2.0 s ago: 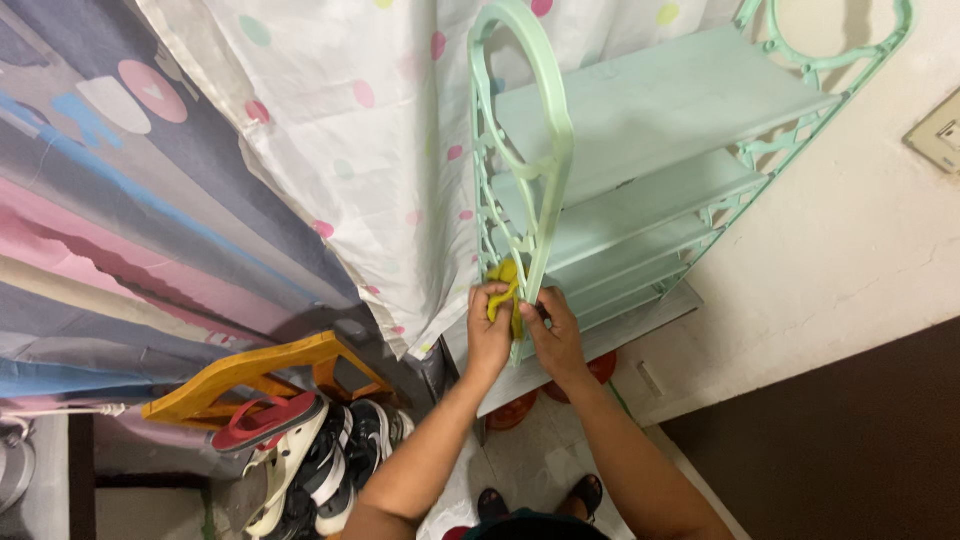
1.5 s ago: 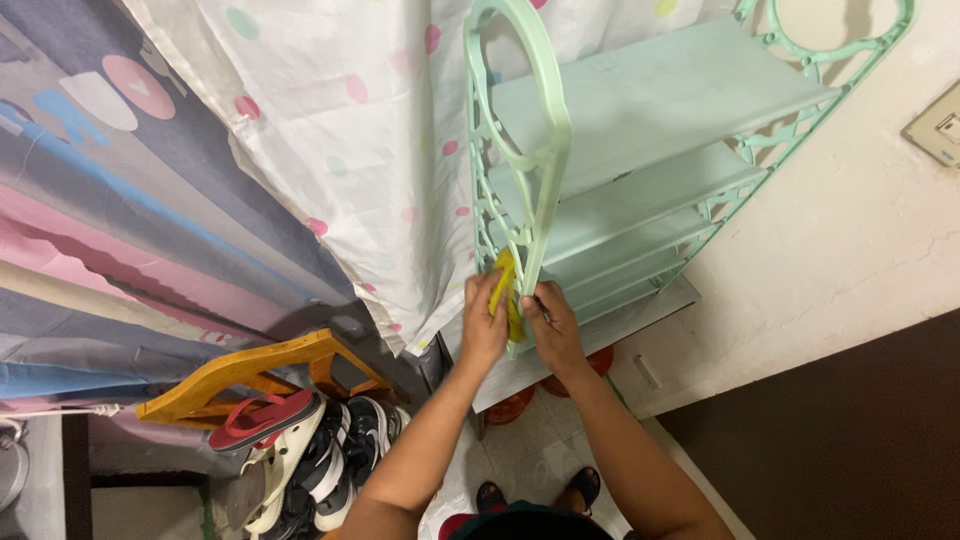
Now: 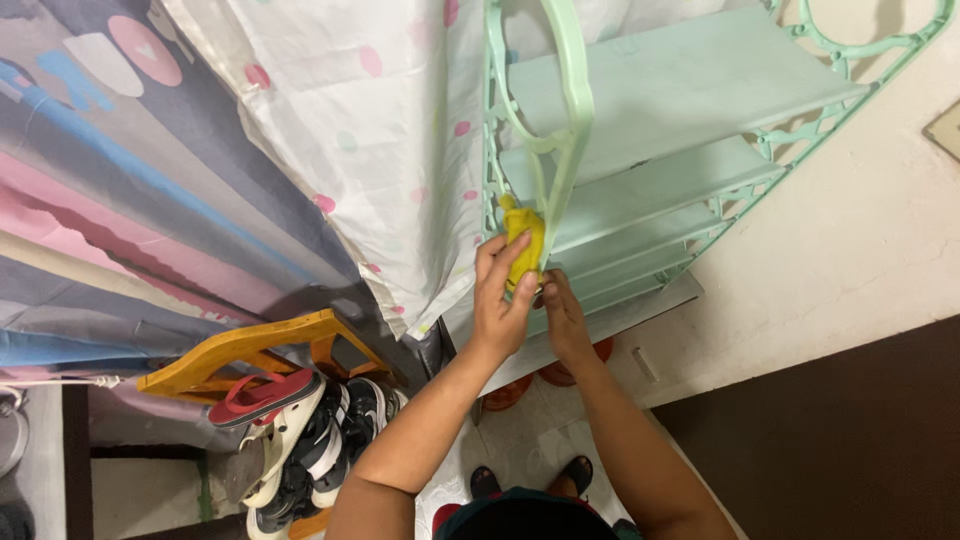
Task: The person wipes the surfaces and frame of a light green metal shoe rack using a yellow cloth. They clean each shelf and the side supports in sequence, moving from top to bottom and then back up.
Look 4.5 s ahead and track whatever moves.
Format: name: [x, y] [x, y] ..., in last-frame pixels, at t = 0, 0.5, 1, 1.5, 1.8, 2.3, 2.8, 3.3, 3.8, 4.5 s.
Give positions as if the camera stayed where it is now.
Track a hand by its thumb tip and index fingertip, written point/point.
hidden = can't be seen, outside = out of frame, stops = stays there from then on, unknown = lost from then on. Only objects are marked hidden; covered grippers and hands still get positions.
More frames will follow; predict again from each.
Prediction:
yellow cloth: [522, 240] [513, 269] [502, 314] [497, 285] [482, 259] [474, 244] [479, 237] [479, 244] [479, 265] [495, 282]
left hand: [528, 278]/[522, 245] [523, 285]/[512, 273] [508, 320]/[504, 308] [504, 294]/[505, 281] [478, 268]/[475, 256] [480, 249]/[471, 235] [480, 240]/[479, 225] [478, 244]/[477, 229] [486, 272]/[477, 256] [500, 297]/[493, 277]
right hand: [553, 284]/[525, 275] [560, 279]/[527, 271] [524, 285]/[514, 276] stops

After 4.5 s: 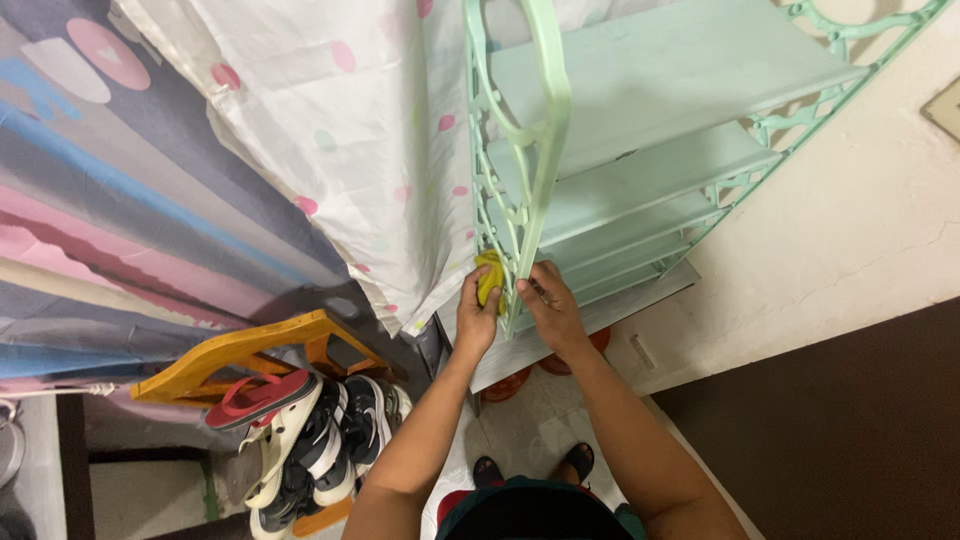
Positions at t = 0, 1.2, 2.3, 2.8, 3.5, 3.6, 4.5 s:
yellow cloth: [489, 278] [507, 263] [473, 264] [480, 262] [498, 301] [498, 302] [490, 285]
left hand: [495, 293]/[487, 272] [520, 283]/[508, 265] [476, 270]/[472, 256] [483, 268]/[480, 251] [498, 295]/[501, 284] [501, 301]/[500, 289] [491, 285]/[494, 271]
right hand: [517, 281]/[511, 265] [544, 272]/[518, 269] [517, 283]/[512, 262] stops

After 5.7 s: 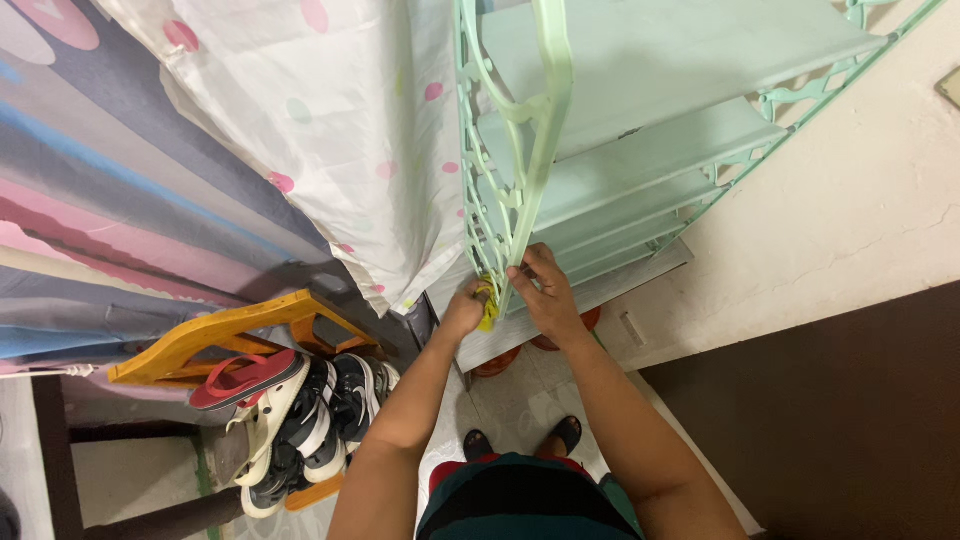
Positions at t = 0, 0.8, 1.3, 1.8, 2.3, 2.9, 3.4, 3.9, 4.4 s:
yellow cloth: [487, 305] [498, 264] [507, 222] [532, 126] [452, 8] [636, 64] outside [459, 114] [487, 158]
left hand: [486, 290]/[490, 288] [509, 285]/[496, 263] [522, 243]/[507, 218] [542, 160]/[510, 108] [451, 32]/outside [556, 95]/[606, 64] outside [461, 123]/[438, 104] [490, 166]/[470, 151]
right hand: [508, 270]/[505, 246] [536, 259]/[514, 259] [549, 256]/[524, 238] [523, 259]/[508, 260] [516, 263]/[504, 255] [515, 262]/[503, 251] stops

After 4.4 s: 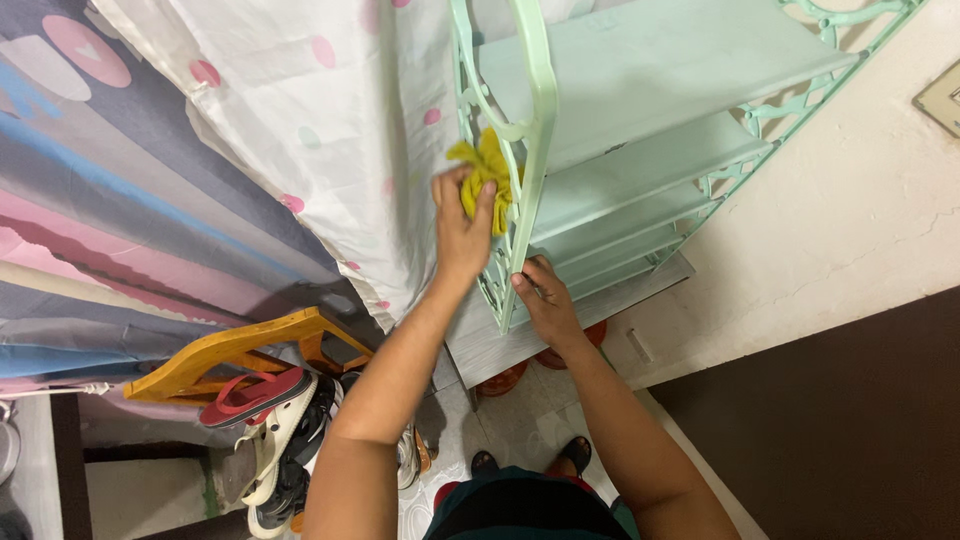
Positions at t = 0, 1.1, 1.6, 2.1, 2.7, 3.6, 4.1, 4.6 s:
yellow cloth: [486, 177] [541, 160] [520, 255] [508, 284] [492, 323] [481, 253] [482, 309] [593, 272]
left hand: [489, 185]/[470, 171] [541, 157]/[516, 129] [531, 264]/[509, 245] [512, 286]/[500, 268] [490, 323]/[486, 310] [484, 251]/[474, 240] [478, 309]/[466, 295] [582, 278]/[569, 252]
right hand: [513, 277]/[506, 261] [516, 276]/[508, 263] [545, 266]/[521, 262] [529, 266]/[510, 265] [511, 272]/[504, 255] [510, 273]/[502, 258] [512, 280]/[506, 255] [599, 296]/[588, 247]

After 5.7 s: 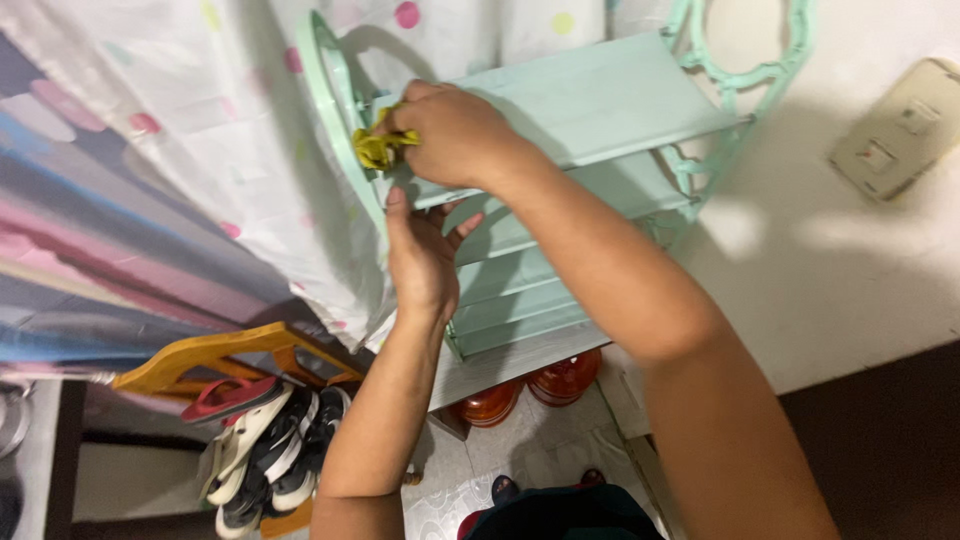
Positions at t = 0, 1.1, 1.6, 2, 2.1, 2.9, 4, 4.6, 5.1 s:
yellow cloth: [381, 145] [374, 168] [580, 102] [481, 168] [442, 182] [669, 114] [475, 297] [428, 253] [438, 249]
left hand: [393, 190]/[424, 174] [392, 217]/[420, 184] [385, 200]/[406, 169] [384, 204]/[412, 172] [385, 207]/[413, 175] [458, 262]/[456, 234] [480, 291]/[465, 290] [439, 283]/[457, 265] [423, 264]/[448, 263]
right hand: [417, 148]/[385, 135] [408, 182]/[377, 158] [607, 109]/[603, 95] [511, 175]/[482, 151] [477, 191]/[441, 166] [693, 152]/[666, 104] [522, 304]/[515, 255] [455, 268]/[427, 244] [447, 246]/[419, 232]

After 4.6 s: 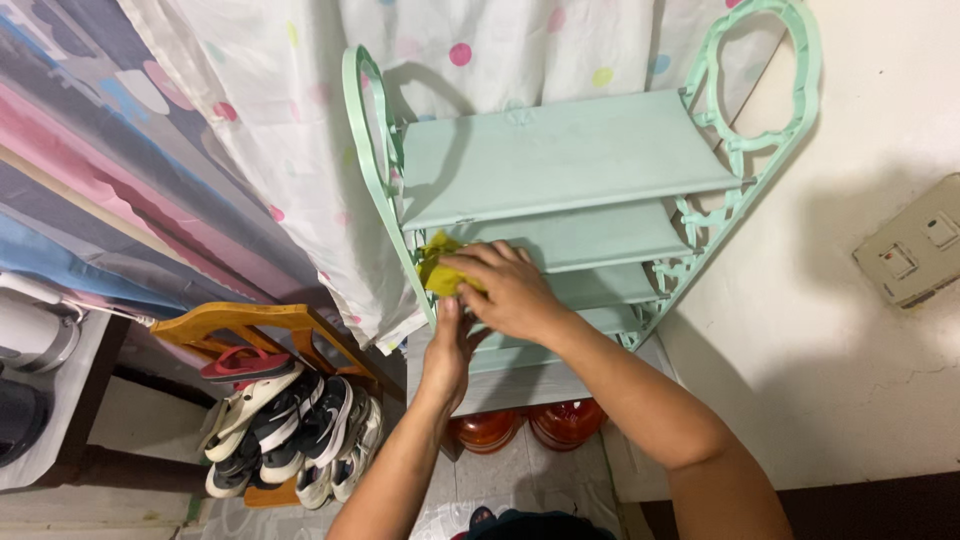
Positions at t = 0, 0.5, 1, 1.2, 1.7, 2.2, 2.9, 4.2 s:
yellow cloth: [444, 267] [455, 265] [449, 245] [486, 246] [609, 213] [581, 217] [494, 246] [473, 247]
left hand: [449, 297]/[473, 282] [440, 276]/[464, 279] [449, 274]/[476, 280] [448, 274]/[475, 287] [433, 276]/[455, 297] [434, 277]/[459, 298] stops
right hand: [466, 286]/[445, 259] [464, 263]/[441, 246] [455, 225]/[441, 196] [474, 209]/[468, 182] [616, 213]/[616, 183] [589, 209]/[585, 182] [475, 208]/[473, 184] [482, 270]/[467, 262]

